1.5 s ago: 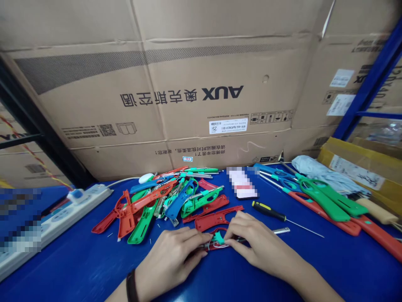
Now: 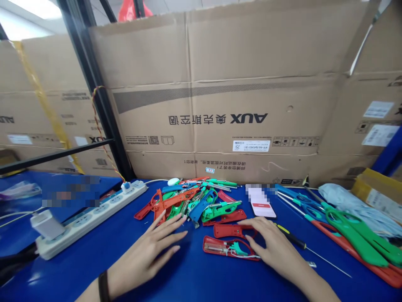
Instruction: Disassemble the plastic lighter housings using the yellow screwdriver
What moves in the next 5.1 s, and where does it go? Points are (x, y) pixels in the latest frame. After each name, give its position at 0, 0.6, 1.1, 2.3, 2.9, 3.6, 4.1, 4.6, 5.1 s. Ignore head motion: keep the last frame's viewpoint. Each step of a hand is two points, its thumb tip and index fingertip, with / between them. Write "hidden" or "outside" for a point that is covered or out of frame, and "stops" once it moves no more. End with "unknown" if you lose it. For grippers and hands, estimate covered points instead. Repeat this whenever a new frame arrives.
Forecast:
red utility lighter with metal nozzle: (234, 249) (234, 249) (234, 249) (244, 255) (242, 250) (236, 248) stops
red lighter housing half: (229, 230) (238, 227) (229, 237) (232, 244) (228, 228) (230, 234) (232, 236) stops
left hand: (176, 250)/(192, 235) (223, 242)/(237, 226) (226, 251)/(231, 229) (228, 258)/(230, 236) (223, 237)/(226, 225) (222, 238)/(229, 227) stops
right hand: (250, 234)/(240, 226) (249, 221)/(237, 220) (254, 234)/(248, 224) (256, 257)/(252, 252) (259, 259)/(253, 257) (250, 251)/(250, 255) (250, 251)/(250, 254) (250, 248)/(248, 253) (253, 256)/(245, 256)

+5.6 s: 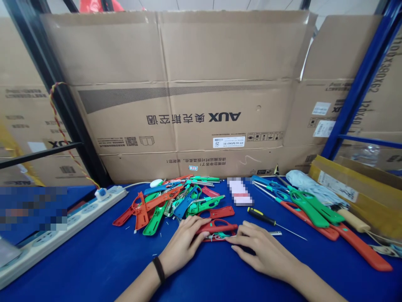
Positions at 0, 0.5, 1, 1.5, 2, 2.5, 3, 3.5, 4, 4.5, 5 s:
red utility lighter with metal nozzle: (220, 237) (223, 237) (226, 236) (224, 236) (221, 236) (218, 235) (219, 242) (216, 251) (214, 251) (210, 283) (194, 280)
red lighter housing half: (217, 226) (216, 230) (217, 231) (215, 232) (213, 234) (213, 234) (214, 242) (212, 251) (208, 249) hidden hidden
left hand: (207, 232)/(214, 221) (209, 236)/(216, 223) (207, 239)/(212, 224) (204, 240)/(210, 225) (203, 243)/(207, 229) (202, 242)/(209, 230) (198, 247)/(205, 236) (195, 255)/(202, 248) (191, 253)/(195, 248) (213, 286)/(208, 296) (198, 294)/(184, 293)
right hand: (236, 247)/(225, 243) (236, 234)/(230, 230) (240, 236)/(232, 229) (241, 237)/(232, 230) (239, 240)/(231, 235) (236, 240)/(228, 237) (232, 245)/(228, 238) (233, 257)/(230, 252) (231, 251)/(229, 254) (215, 248)/(222, 269) (198, 271)/(208, 275)

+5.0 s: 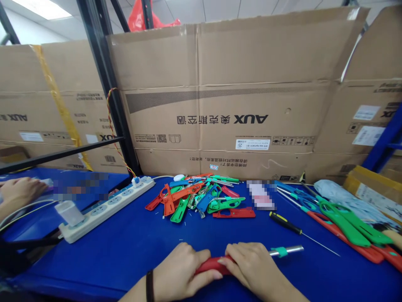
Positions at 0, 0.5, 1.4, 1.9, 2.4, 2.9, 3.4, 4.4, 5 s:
red utility lighter with metal nozzle: (219, 265) (244, 245) (240, 246) (241, 247) (241, 247) (242, 247) (242, 246) (242, 248) (249, 249)
left hand: (223, 277)/(208, 276) (177, 241)/(178, 236) (218, 233)/(219, 236) (220, 233)/(226, 236) (221, 235)/(226, 239) (219, 245)/(228, 244) (218, 251)/(226, 239) (227, 250)/(231, 239) (229, 253)/(234, 244)
right hand: (224, 257)/(231, 264) (252, 244)/(251, 240) (244, 244)/(237, 239) (245, 243)/(238, 240) (246, 244)/(238, 241) (246, 244)/(237, 240) (246, 244)/(238, 241) (239, 255)/(236, 242) (249, 248)/(245, 237)

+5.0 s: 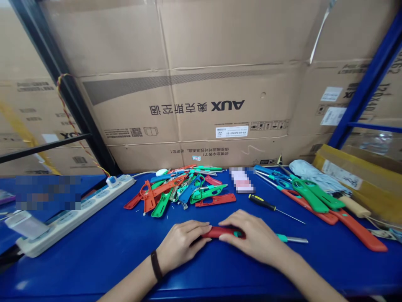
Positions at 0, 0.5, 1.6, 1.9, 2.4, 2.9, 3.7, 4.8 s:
red utility lighter with metal nozzle: (225, 233) (234, 232) (225, 224) (219, 223) stops
yellow and black screwdriver: (268, 206) (241, 184) (214, 185) (212, 185) (205, 192) (203, 190) (204, 189) (212, 187)
left hand: (209, 239)/(214, 230) (217, 236)/(219, 220) (215, 224)/(216, 213) (212, 213)/(216, 214) (210, 214)/(212, 220) (208, 213)/(210, 218) (213, 233)/(215, 223) (214, 232)/(216, 222)
right hand: (228, 232)/(225, 222) (236, 187)/(236, 179) (212, 189)/(212, 180) (212, 188)/(208, 178) (204, 175)/(200, 186) (201, 173)/(198, 187) (207, 176)/(199, 186) (206, 184)/(204, 184)

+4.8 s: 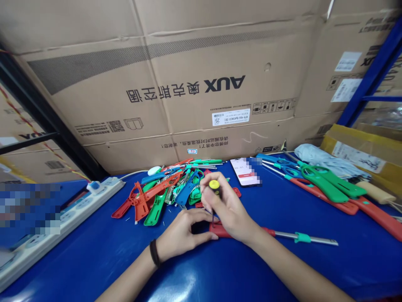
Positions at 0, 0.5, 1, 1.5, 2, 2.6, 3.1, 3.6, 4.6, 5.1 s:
red utility lighter with metal nozzle: (225, 232) (223, 232) (225, 230) (251, 225) (246, 223) (219, 226) (219, 228) (228, 229) (233, 228) (231, 226)
yellow and black screwdriver: (214, 193) (217, 197) (211, 196) (210, 192) (207, 197) (207, 192) (211, 205) (202, 205) (200, 199) (199, 196)
left hand: (219, 240)/(221, 226) (219, 239)/(220, 226) (218, 239)/(220, 226) (214, 235)/(218, 227) (214, 234)/(216, 225) (213, 232)/(214, 223) (212, 230)/(211, 223) (214, 232)/(214, 221) stops
right hand: (206, 188)/(203, 187) (206, 189)/(205, 189) (213, 183)/(205, 187) (204, 193)/(202, 189) (209, 191)/(199, 196) (198, 193)/(201, 189) (188, 205)/(202, 196) (208, 212)/(207, 203) (188, 201)/(206, 194) (196, 214)/(196, 205)

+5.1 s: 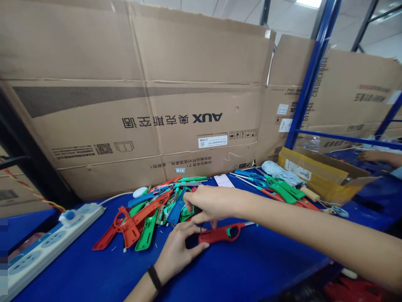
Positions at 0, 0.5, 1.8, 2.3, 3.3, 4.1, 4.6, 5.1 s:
red utility lighter with metal nozzle: (222, 234) (228, 236) (226, 234) (227, 228) (228, 220) (222, 238) (152, 259) (44, 278)
yellow and black screwdriver: (196, 210) (204, 222) (279, 197) (278, 206) (256, 208) (239, 225) (246, 202) (246, 188)
left hand: (208, 244)/(206, 234) (208, 244)/(207, 234) (220, 253)/(219, 229) (237, 236)/(228, 232) (231, 226)/(226, 218) (224, 230)/(221, 229) (153, 259)/(156, 260) (50, 277)/(44, 285)
right hand: (195, 225)/(193, 218) (190, 237)/(193, 213) (278, 178)/(276, 187) (258, 196)/(258, 204) (239, 189)/(225, 195) (220, 206)/(210, 212) (229, 184)/(227, 179) (238, 178)/(237, 179)

